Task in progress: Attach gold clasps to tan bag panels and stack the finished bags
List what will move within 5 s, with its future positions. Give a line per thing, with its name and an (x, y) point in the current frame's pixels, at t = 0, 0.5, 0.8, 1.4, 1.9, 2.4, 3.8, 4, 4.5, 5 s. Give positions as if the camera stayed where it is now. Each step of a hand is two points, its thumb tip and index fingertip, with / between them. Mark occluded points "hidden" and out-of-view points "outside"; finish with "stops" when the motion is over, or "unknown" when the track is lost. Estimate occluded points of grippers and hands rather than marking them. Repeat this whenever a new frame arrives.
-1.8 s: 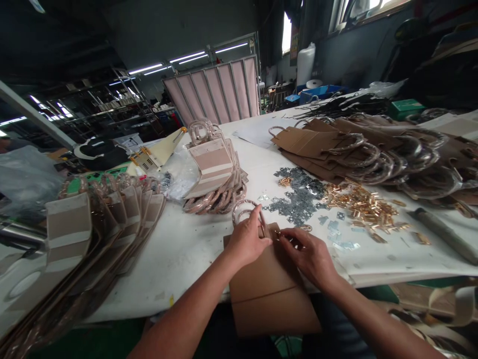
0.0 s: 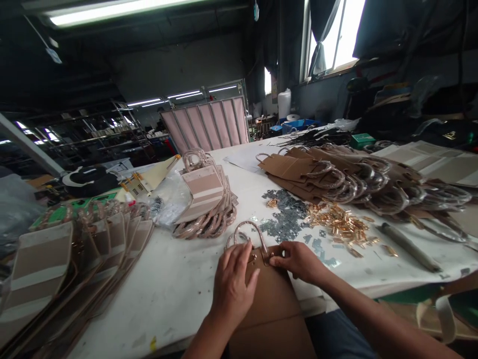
tan bag panel with handle: (267, 304) (256, 283) (256, 284) (266, 310) stops
gold clasp: hidden hidden (270, 207) (252, 269) (256, 271) stops
left hand: (251, 266)/(251, 241) (269, 297)/(269, 286) (265, 297)/(267, 286) (252, 274)/(256, 267) (256, 274)/(252, 264) (262, 276)/(259, 265) stops
right hand: (271, 261)/(275, 261) (271, 209)/(271, 206) (274, 209)/(273, 207) (250, 277)/(252, 271) (259, 274)/(260, 271) (261, 267)/(260, 270) (260, 275)/(262, 279) (260, 275)/(262, 282) (262, 269)/(262, 276) (262, 268)/(261, 272)

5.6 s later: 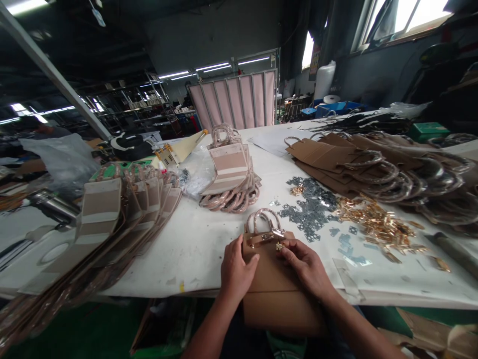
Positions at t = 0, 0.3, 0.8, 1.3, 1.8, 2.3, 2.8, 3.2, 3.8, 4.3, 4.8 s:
tan bag panel with handle: (278, 281) (278, 281) (276, 281) (273, 278) (270, 277) (271, 277) (269, 275) stops
gold clasp: (279, 246) (280, 247) (282, 249) (280, 251) (276, 244) (277, 239) (275, 237) (277, 236) (273, 237) stops
left hand: (253, 254)/(242, 235) (256, 247)/(242, 227) (262, 239)/(250, 230) (251, 229)/(258, 232) (245, 232)/(261, 235) stops
right hand: (283, 248)/(281, 249) (283, 251)/(282, 250) (281, 253)/(280, 249) (277, 255)/(279, 255) (274, 247)/(276, 249) (278, 241)/(277, 243) (278, 239)/(275, 242) (277, 238)/(276, 238) (276, 239)/(274, 241) (275, 237)/(275, 238) (274, 238)/(278, 241)

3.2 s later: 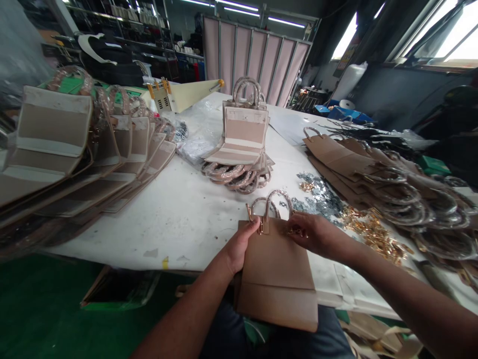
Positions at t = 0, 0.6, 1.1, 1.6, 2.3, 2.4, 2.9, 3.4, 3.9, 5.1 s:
tan bag panel with handle: (276, 271) (275, 271) (275, 269) (276, 268) (277, 274) (276, 273) (276, 269) (273, 265) (274, 263) (296, 318)
gold clasp: (292, 231) (284, 230) (284, 228) (284, 227) (283, 233) (282, 232) (282, 231) (278, 230) (278, 229) (305, 257)
left hand: (258, 218)/(276, 226) (260, 220)/(276, 224) (258, 217)/(276, 225) (257, 217)/(276, 223) (257, 218)/(276, 225) (256, 217)/(276, 225) (257, 215)/(275, 221) (257, 215)/(275, 221) (257, 214)/(274, 220) (286, 272)/(290, 233)
right hand: (292, 234)/(291, 233) (287, 233)/(284, 235) (288, 231)/(287, 232) (287, 232)/(290, 236) (286, 236)/(286, 241) (286, 235)/(283, 238) (283, 233)/(285, 236) (280, 233)/(275, 233) (279, 230)/(278, 234) unknown

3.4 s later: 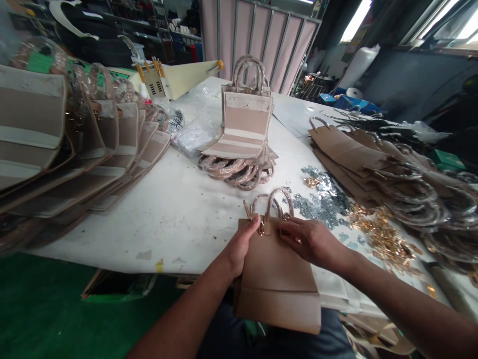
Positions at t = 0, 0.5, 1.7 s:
tan bag panel with handle: (276, 272) (277, 270) (302, 326)
gold clasp: (282, 231) (282, 230) (323, 282)
left hand: (259, 215)/(278, 222) (258, 215)/(277, 221) (305, 315)/(301, 246)

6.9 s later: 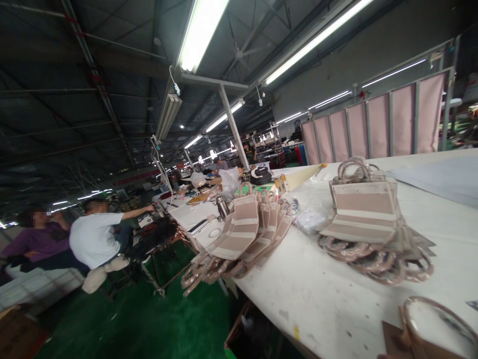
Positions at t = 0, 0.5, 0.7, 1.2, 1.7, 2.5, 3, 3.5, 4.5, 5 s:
gold clasp: hidden hidden hidden outside outside outside (468, 338) (457, 339) outside (475, 338)

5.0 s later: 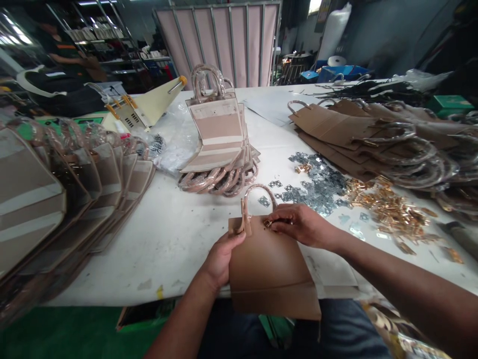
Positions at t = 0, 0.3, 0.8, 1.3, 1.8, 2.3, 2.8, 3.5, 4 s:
tan bag panel with handle: (270, 266) (269, 266) (272, 271) (271, 269) (271, 272) (271, 273) (270, 274) (268, 278) (268, 280)
gold clasp: (268, 223) (265, 224) (264, 228) (264, 227) (263, 229) stops
right hand: (271, 226)/(265, 225) (268, 227)/(264, 228) (269, 232)/(264, 234) (269, 231)/(263, 232) (269, 231)/(268, 239) (268, 235)/(268, 242) (265, 233)/(261, 232) (266, 234)/(271, 241) (270, 234)/(271, 241)

